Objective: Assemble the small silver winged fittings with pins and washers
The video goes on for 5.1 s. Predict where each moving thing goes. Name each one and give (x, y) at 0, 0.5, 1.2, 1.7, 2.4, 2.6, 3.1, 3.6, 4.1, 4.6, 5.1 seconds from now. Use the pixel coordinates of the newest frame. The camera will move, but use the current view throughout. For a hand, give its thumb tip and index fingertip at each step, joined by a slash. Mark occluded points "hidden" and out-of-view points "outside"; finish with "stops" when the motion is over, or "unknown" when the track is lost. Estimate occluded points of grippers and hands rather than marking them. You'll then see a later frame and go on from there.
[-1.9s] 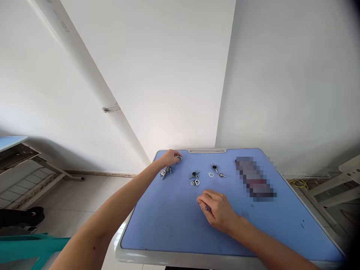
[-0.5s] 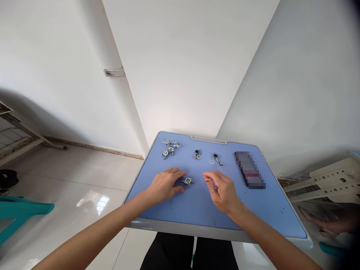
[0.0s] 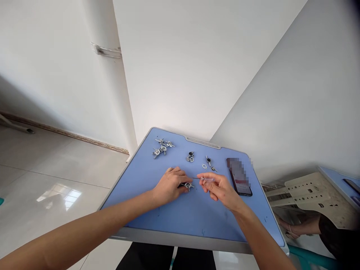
small clear-handled screwdriver: (205, 178) (204, 182) (203, 181) (204, 185) (201, 182) (203, 183) (203, 183) (202, 184) (198, 185) (193, 183) (195, 184)
left hand: (186, 190)/(192, 183) (187, 190)/(191, 186) (188, 191)/(192, 188) (188, 191)/(192, 188) (188, 192)/(191, 188) (188, 192)/(191, 189) (188, 193)/(192, 188) (188, 192)/(191, 188) (187, 191)/(189, 189) stops
right hand: (201, 179)/(197, 182) (204, 181)/(204, 182) (201, 180)/(202, 187) (204, 184)/(204, 185) (203, 179)/(202, 178) (204, 184)/(200, 182) (207, 181)/(202, 175) (205, 183)/(201, 177) (202, 184)/(195, 180) (201, 181)/(187, 179) (198, 182)/(191, 168)

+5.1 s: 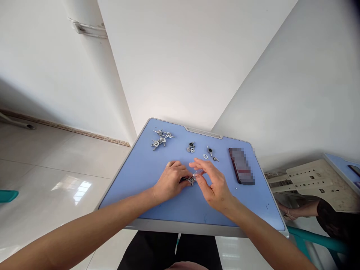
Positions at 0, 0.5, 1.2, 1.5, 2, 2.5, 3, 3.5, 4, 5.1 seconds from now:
right hand: (199, 173)/(192, 159) (198, 171)/(198, 171) (199, 170)/(193, 168) (201, 169)/(194, 165) (197, 172)/(191, 167) (198, 173)/(192, 163) (197, 175)/(196, 163) (198, 178)/(193, 175) (204, 176)/(196, 174) (195, 182)/(196, 189)

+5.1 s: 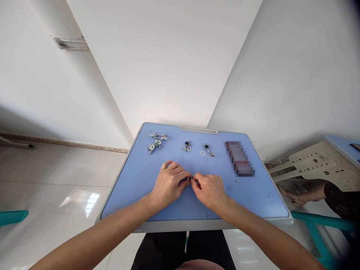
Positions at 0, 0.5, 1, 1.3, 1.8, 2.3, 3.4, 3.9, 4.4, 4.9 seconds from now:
silver winged fitting: (190, 178) (193, 177) (196, 181) (194, 181) (193, 181) (189, 173) (178, 166) stops
silver winged fitting: (164, 137) (164, 137) (164, 137) (164, 137) (164, 137) (164, 137) (164, 130) (191, 183) (192, 189) (192, 186)
left hand: (187, 178)/(191, 178) (188, 181)/(191, 174) (180, 174)/(187, 176) (182, 180)/(191, 175) (185, 183)/(190, 173) (186, 174)/(188, 169) (167, 133)/(169, 132) (196, 189)/(197, 178) (188, 189)/(192, 185) (170, 171)/(174, 168)
right hand: (194, 180)/(196, 186) (200, 176)/(203, 183) (200, 182)/(204, 185) (201, 179)/(203, 187) (205, 184)/(207, 178) (196, 177)/(198, 176) (208, 166)/(204, 171) (199, 183)/(197, 184) (220, 184)/(218, 184) (229, 177)/(227, 182)

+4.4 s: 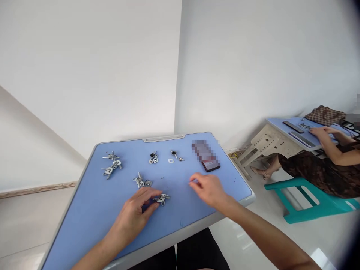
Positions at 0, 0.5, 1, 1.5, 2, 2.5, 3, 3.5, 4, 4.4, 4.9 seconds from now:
small clear-handled screwdriver: hidden hidden hidden hidden hidden hidden (174, 184) (170, 184) (169, 186) (169, 185) (166, 181)
silver winged fitting: (141, 181) (141, 181) (144, 181) (152, 179) (147, 173) (143, 167) (139, 161) stops
left hand: (156, 201)/(162, 195) (133, 189)/(138, 183) (148, 183)/(146, 171) (161, 178)/(162, 180) (154, 158)/(154, 163) (149, 161)/(152, 164) (164, 200)/(164, 194) (164, 197)/(165, 193) (164, 195)/(167, 190) stops
right hand: (190, 184)/(189, 185) (198, 175)/(198, 179) (150, 168)/(150, 173) (178, 173)/(176, 178) (178, 174)/(176, 180) (179, 172)/(176, 178) (173, 172)/(176, 180) (167, 180)/(174, 186) (169, 186)/(169, 188) (170, 188)/(169, 190) (168, 179)/(164, 184)

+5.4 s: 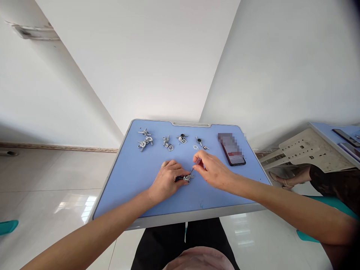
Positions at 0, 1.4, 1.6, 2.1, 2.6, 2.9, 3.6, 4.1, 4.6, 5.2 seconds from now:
small clear-handled screwdriver: (196, 165) (197, 166) (198, 165) (204, 167) (210, 168) (214, 169) (206, 174) (202, 174) (203, 171) (197, 174)
left hand: (187, 182)/(190, 175) (187, 181)/(190, 176) (187, 180)/(190, 176) (187, 180)/(188, 179) stops
right hand: (194, 165)/(193, 163) (198, 163)/(187, 158) (201, 161)/(191, 163) (198, 184)/(195, 185) (191, 182)/(195, 188) (215, 168)/(208, 166) (208, 175)/(198, 171) (203, 172)/(197, 170) (203, 169)/(200, 173) (197, 175)/(193, 180)

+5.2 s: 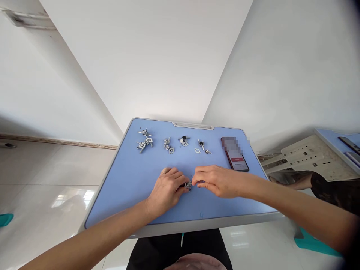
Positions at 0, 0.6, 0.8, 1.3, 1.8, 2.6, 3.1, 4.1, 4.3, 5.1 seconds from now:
small clear-handled screwdriver: (199, 182) (193, 181) (196, 178) (196, 179) (195, 178) (198, 175) (199, 167) (197, 169) (206, 161) (204, 171)
left hand: (188, 184)/(188, 187) (187, 185)/(188, 186) (188, 186)/(188, 186) (188, 186)/(188, 186) (187, 187)/(189, 185) (187, 187)/(189, 184) (189, 182)/(188, 182) (189, 182)/(188, 181) (188, 190)/(189, 177) (184, 183)/(185, 180)
right hand: (199, 183)/(194, 188) (208, 175)/(207, 187) (197, 179)/(198, 177) (198, 175)/(195, 170) (197, 171)/(190, 169) (199, 169)/(199, 159) (202, 162)/(197, 159) (202, 165)/(195, 161) (212, 157)/(209, 150) (208, 168)/(202, 165)

